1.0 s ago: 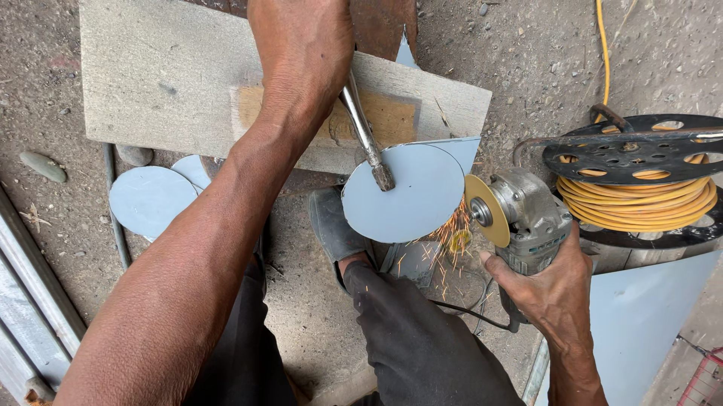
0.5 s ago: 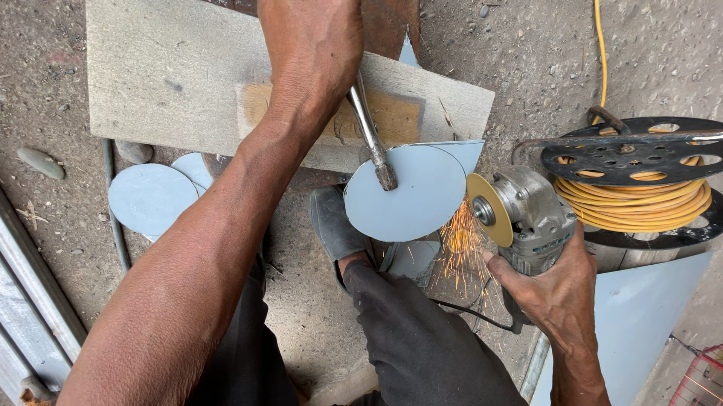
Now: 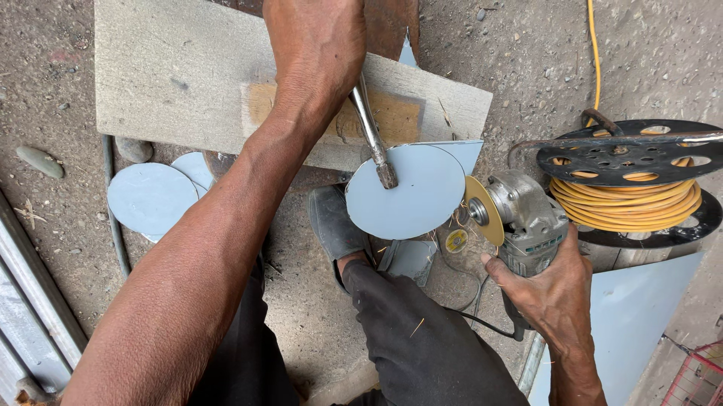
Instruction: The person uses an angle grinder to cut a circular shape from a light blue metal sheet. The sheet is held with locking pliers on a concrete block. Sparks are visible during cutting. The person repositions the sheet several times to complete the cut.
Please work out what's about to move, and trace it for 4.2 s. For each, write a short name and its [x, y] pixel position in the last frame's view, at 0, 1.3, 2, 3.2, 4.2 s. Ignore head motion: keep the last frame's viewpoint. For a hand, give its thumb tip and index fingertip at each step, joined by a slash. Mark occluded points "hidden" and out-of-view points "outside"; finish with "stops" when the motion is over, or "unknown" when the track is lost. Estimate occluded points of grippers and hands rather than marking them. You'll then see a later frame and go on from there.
grey angle grinder with yellow disc: [526, 226] [534, 218] [535, 219] [536, 218] [543, 211]
steel locking pliers: [367, 120] [377, 116] [377, 117] [381, 116] [384, 116]
left hand: outside outside outside outside/[374, 0] outside
right hand: [488, 263]/[538, 220] [495, 260]/[549, 212] [496, 263]/[549, 215] [494, 265]/[549, 216] [499, 260]/[555, 205]

